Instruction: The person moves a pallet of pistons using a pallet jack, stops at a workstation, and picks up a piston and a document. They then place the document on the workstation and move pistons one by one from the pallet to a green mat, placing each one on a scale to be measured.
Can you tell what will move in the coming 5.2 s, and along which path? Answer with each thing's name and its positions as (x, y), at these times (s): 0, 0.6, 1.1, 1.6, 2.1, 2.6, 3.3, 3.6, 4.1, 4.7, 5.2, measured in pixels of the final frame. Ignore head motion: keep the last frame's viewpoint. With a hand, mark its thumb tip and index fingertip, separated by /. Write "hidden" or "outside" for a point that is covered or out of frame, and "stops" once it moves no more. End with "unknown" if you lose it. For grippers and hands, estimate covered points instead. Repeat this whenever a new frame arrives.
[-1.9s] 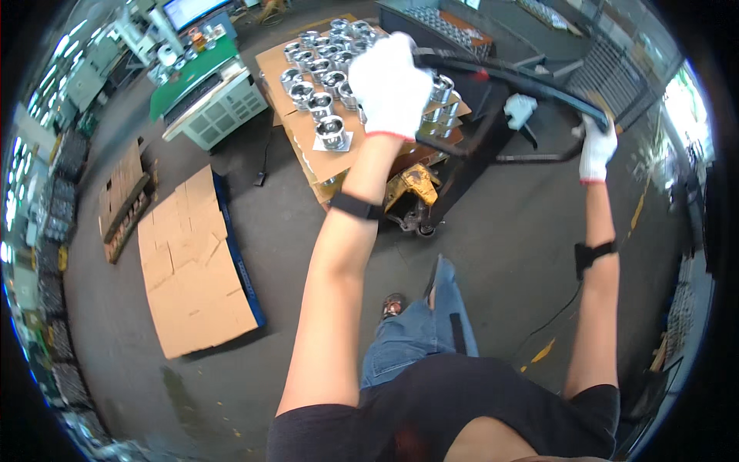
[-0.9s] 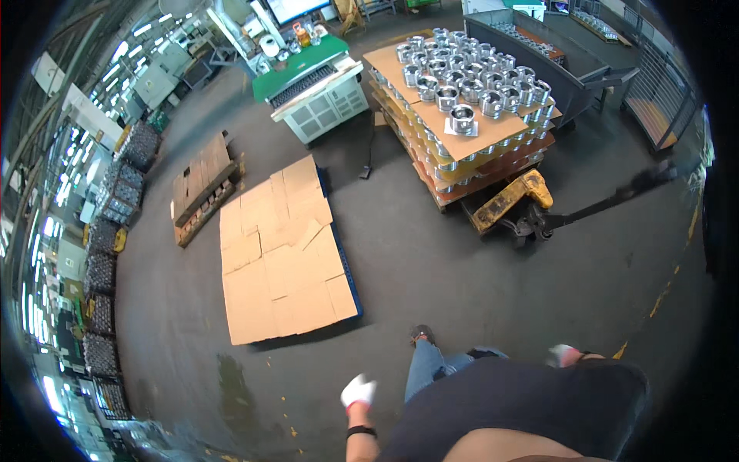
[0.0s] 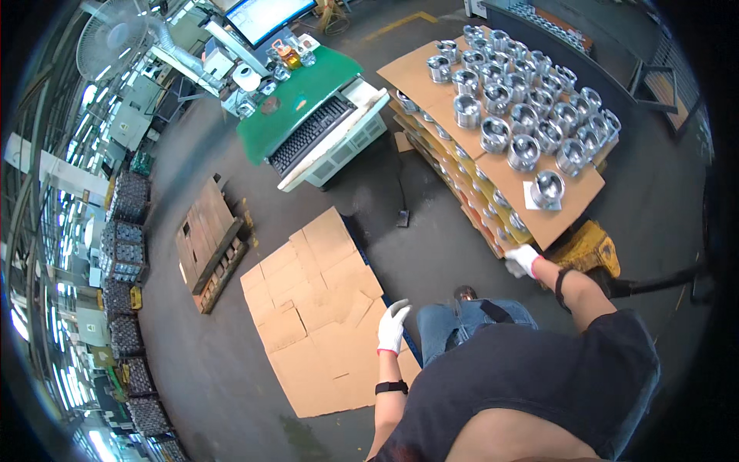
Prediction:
left hand: (406, 310)/(408, 304) (334, 237)/(328, 234) (311, 127)/(300, 121) (295, 128)/(282, 129) (298, 128)/(283, 129) (313, 129)/(301, 126) (315, 126)/(303, 122) (316, 126)/(303, 121) (316, 126)/(304, 120) (300, 126)/(288, 122) (296, 101)/(284, 100)
right hand: (512, 253)/(514, 259) (459, 201)/(463, 206) (404, 117)/(407, 116) (389, 158)/(383, 144) (392, 159)/(383, 152) (419, 149)/(417, 148) (409, 139)/(414, 139) (382, 151)/(397, 139) (391, 159)/(401, 136) (355, 154)/(373, 146) (443, 232)/(458, 244)

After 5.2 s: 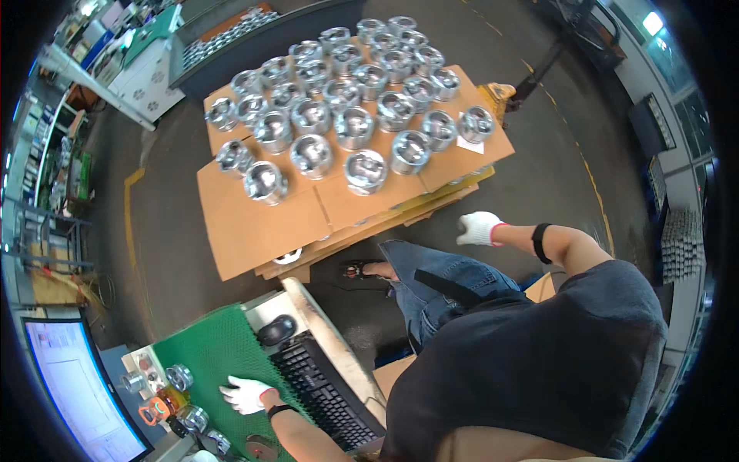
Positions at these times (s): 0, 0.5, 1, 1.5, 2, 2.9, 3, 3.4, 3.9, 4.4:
white paper form: (470, 141) (470, 141) (470, 141) (470, 141) (470, 141) (483, 118) (500, 110) (496, 72) (546, 318) (559, 410)
large silver piston: (475, 124) (475, 124) (460, 144) (472, 144) (458, 178) (438, 201) (441, 192) (414, 164) (414, 164) hidden
left hand: (228, 378)/(221, 391) (371, 346)/(364, 339) (425, 287)/(414, 281) (451, 239)/(439, 237) (442, 212)/(447, 232) (438, 215)/(448, 218) (435, 205)/(445, 208) (433, 178)/(452, 181) (459, 315)/(443, 310) (508, 378)/(489, 374)
right hand: (458, 244)/(465, 231) (482, 212)/(488, 213) (447, 169)/(455, 175) (463, 176)/(470, 183) (449, 197)/(455, 196) (483, 150)/(485, 151) (493, 145)/(495, 147) (484, 127)/(474, 127) (459, 259)/(443, 263) (477, 341)/(456, 337)

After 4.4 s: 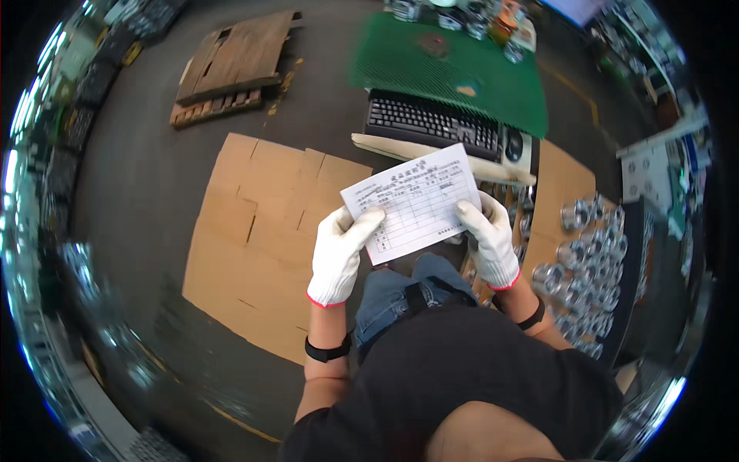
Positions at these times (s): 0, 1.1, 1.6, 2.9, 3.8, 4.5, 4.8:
white paper form: (412, 203) (275, 162) (201, 141) (262, 165) (237, 167) (214, 169) (230, 162)
left hand: (375, 209)/(379, 199) (271, 174)/(286, 165) (212, 155)/(228, 146) (239, 173)/(249, 169) (214, 178)/(223, 169) (199, 181)/(215, 176) (206, 170)/(220, 167)
right hand: (461, 205)/(449, 197) (442, 156)/(445, 156) (458, 165)/(461, 161) (371, 178)/(375, 175) (384, 180)/(389, 178) (428, 177)/(436, 174) (398, 180)/(406, 175)

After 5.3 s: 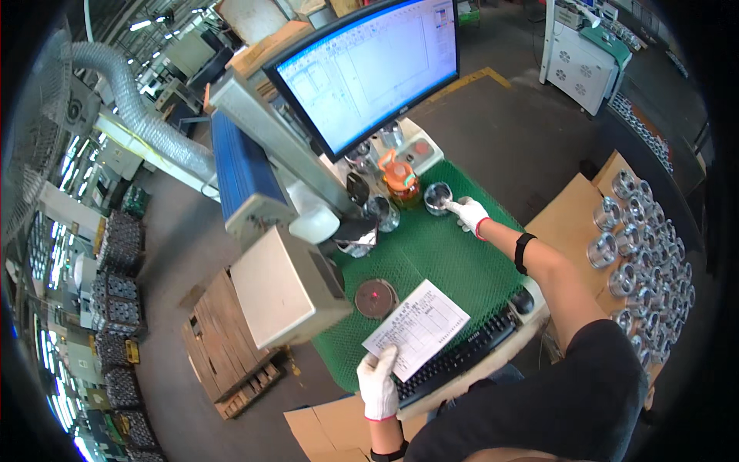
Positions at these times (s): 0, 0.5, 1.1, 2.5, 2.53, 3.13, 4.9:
white paper form: (417, 329) (440, 302) (415, 261) (437, 229) stops
small silver piston: (438, 199) (449, 188) (448, 175) (437, 188) (440, 188) (458, 209) (458, 209)
left hand: (390, 348)/(392, 342) (413, 323)/(413, 319) (394, 274)/(393, 275) (436, 296)/(428, 281) (435, 296)/(427, 282) (449, 337)/(443, 322) (485, 404)/(482, 404)
right hand: (448, 205)/(456, 207) (451, 195)/(452, 201) (450, 191)/(450, 195) (447, 193)/(448, 200) (447, 200)/(447, 204) (537, 394)/(537, 392) (601, 345)/(598, 347)

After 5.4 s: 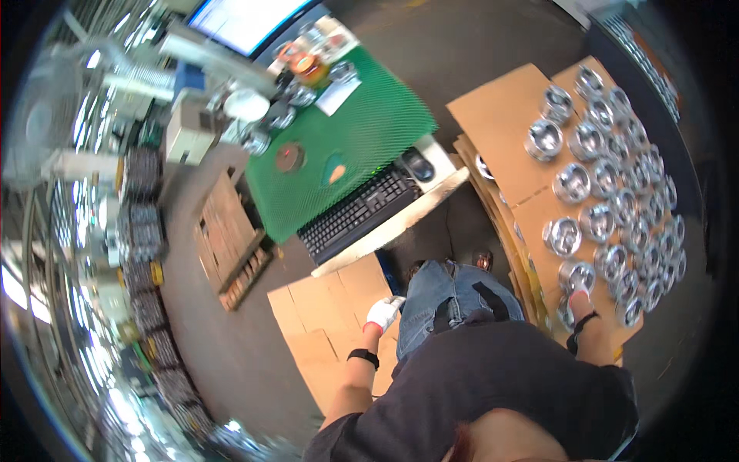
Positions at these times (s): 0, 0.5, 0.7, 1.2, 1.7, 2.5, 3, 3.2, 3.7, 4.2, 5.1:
large silver piston: (572, 310) (531, 291) (510, 282) (362, 159) (290, 132) (320, 108) stops
large silver piston: (576, 277) (540, 291) (503, 253) (332, 116) (277, 101) (277, 111) stops
large silver piston: (573, 182) (573, 182) (573, 182) hidden hidden (526, 193) (554, 199) (565, 202) (446, 166) (421, 64) (387, 79)
large silver piston: (544, 139) (544, 139) (544, 139) (544, 139) (544, 139) (544, 139) (531, 157) (537, 163) (409, 121) (388, 38) (350, 55)
left hand: (401, 298)/(402, 299) (319, 254)/(309, 249) (299, 200)/(288, 193) (296, 182)/(284, 185) (277, 193)/(266, 197) (256, 228)/(247, 228) (317, 308)/(317, 313) (335, 316)/(334, 320) (357, 299)/(363, 300) (393, 320)/(404, 322) (343, 260)/(352, 260)
right hand: (574, 272)/(566, 275) (549, 303)/(558, 297) (524, 277)/(540, 260) (368, 143)/(359, 127) (302, 129)/(294, 122) (526, 183)/(523, 193) (546, 169)/(541, 172) (551, 180)/(554, 181) (470, 147)/(464, 126) (414, 42)/(394, 41) (408, 73)/(385, 66)

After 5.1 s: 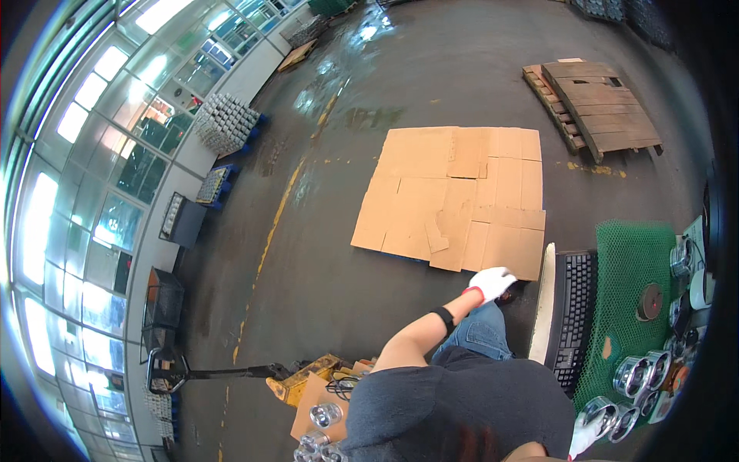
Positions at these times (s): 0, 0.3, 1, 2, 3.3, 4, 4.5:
large silver piston: (597, 416) (584, 432) (585, 218) (609, 282) (654, 270) stops
large silver piston: (624, 423) (618, 406) stops
left hand: (515, 278)/(509, 278) (545, 270)/(540, 267) (569, 218)/(578, 238) (601, 270)/(592, 284) (467, 191)/(462, 199) (468, 211)/(461, 212) (502, 230)/(494, 233)
right hand: (591, 421)/(610, 409) (580, 437)/(593, 429) (591, 262)/(595, 246) (594, 316)/(592, 314) (628, 273)/(653, 275) (512, 322)/(528, 331) (516, 290)/(526, 296)

